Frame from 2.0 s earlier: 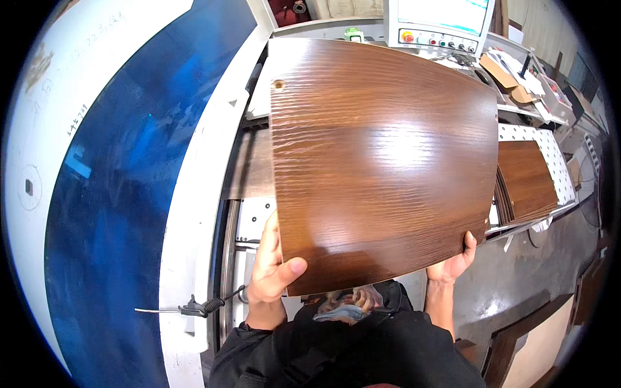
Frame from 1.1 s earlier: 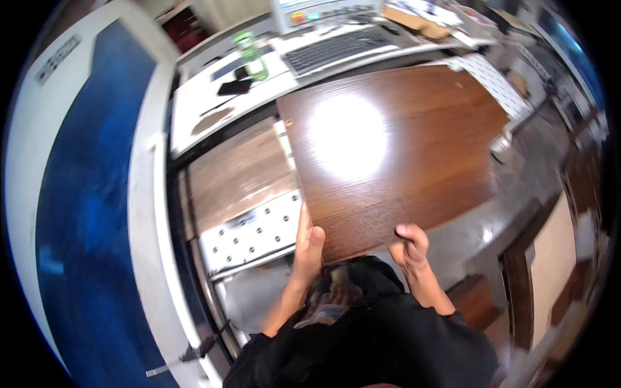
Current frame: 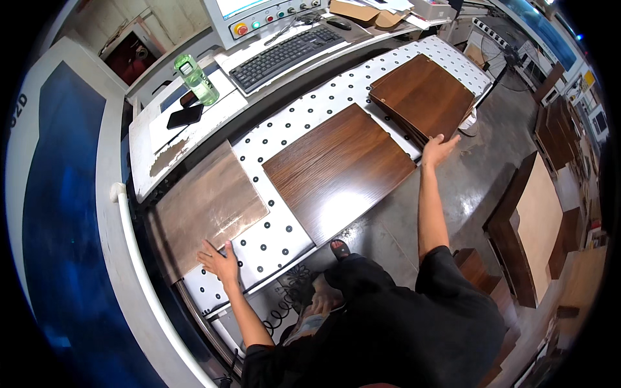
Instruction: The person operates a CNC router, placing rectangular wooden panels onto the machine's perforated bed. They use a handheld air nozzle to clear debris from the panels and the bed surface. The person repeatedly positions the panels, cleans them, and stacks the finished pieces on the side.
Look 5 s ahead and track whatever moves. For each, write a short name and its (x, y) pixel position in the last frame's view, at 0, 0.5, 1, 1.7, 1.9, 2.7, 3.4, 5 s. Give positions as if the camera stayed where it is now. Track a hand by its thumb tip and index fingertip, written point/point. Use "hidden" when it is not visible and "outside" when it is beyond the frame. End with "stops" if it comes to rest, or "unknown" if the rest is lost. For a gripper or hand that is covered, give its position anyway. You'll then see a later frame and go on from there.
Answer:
dark brown wooden panel: (339, 172) (339, 172) (325, 177) (213, 217) (194, 223) (172, 225) (167, 226) (156, 228)
left hand: (228, 242)/(205, 240) (220, 237)/(197, 237) (196, 258)/(177, 256) (176, 263)/(165, 265) (196, 270)/(185, 284) (193, 244)/(177, 262) (184, 253)/(174, 268) (188, 257)/(174, 271)
right hand: (442, 135)/(459, 137) (438, 125)/(448, 120) (382, 152)/(388, 139) (276, 212)/(271, 200) (280, 254)/(270, 241) (288, 265)/(268, 249) (281, 258)/(261, 241) (203, 264)/(192, 240)

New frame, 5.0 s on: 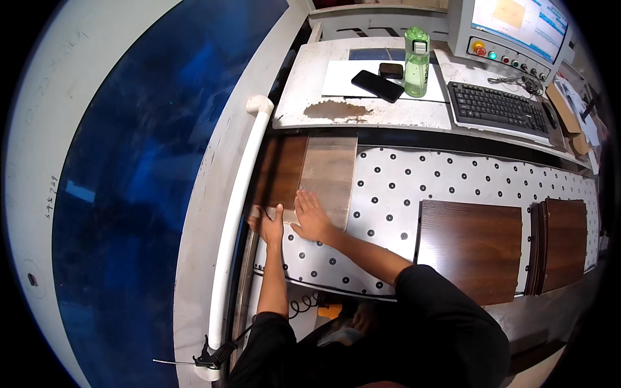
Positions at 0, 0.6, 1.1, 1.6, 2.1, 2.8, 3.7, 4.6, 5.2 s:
dark brown wooden panel: (279, 173) (279, 181) (263, 226) stops
black air blow gun: (212, 358) (212, 358) (212, 358) (212, 351) (287, 360) (334, 343) (492, 328) (400, 330) (391, 329)
left hand: (281, 205)/(256, 204) (282, 202)/(256, 203) (301, 214)/(281, 203) (315, 302)/(303, 283) (329, 309)/(327, 290) (356, 318)/(363, 310) (380, 330)/(384, 333) (371, 327)/(377, 329) (358, 325)/(362, 329)
right hand: (293, 224)/(298, 197) (293, 222)/(298, 195) (317, 256)/(313, 243) (225, 351)/(196, 333) (295, 363)/(297, 363) (338, 349)/(350, 345) (482, 328)/(481, 334) (401, 338)/(405, 339) (394, 339)/(398, 339)

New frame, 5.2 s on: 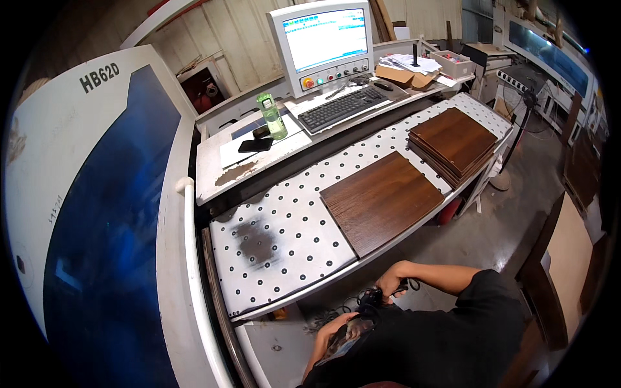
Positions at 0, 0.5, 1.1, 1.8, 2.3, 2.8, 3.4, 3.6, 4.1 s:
dark brown wooden panel: (211, 237) (211, 237) (211, 237) (211, 237) (211, 237) (226, 231) (257, 243) (271, 248) (274, 246)
black air blow gun: (374, 295) (370, 302) (369, 304) (378, 305) (389, 297) (374, 247) (358, 252) (341, 254) (293, 307)
left hand: (355, 328)/(362, 328) (361, 320)/(365, 320) (353, 321)/(355, 323) (356, 314)/(355, 316) (344, 297)/(342, 289) (258, 240)/(241, 234) (305, 271)/(287, 262) (328, 281)/(306, 271) (281, 297)/(300, 300)
right hand: (388, 304)/(391, 303) (389, 306)/(393, 307) (377, 309)/(376, 306) (386, 314)/(389, 311) (396, 300)/(399, 294) (368, 258)/(374, 259) (357, 259)/(365, 259) (345, 264)/(345, 253) (329, 283)/(315, 255)

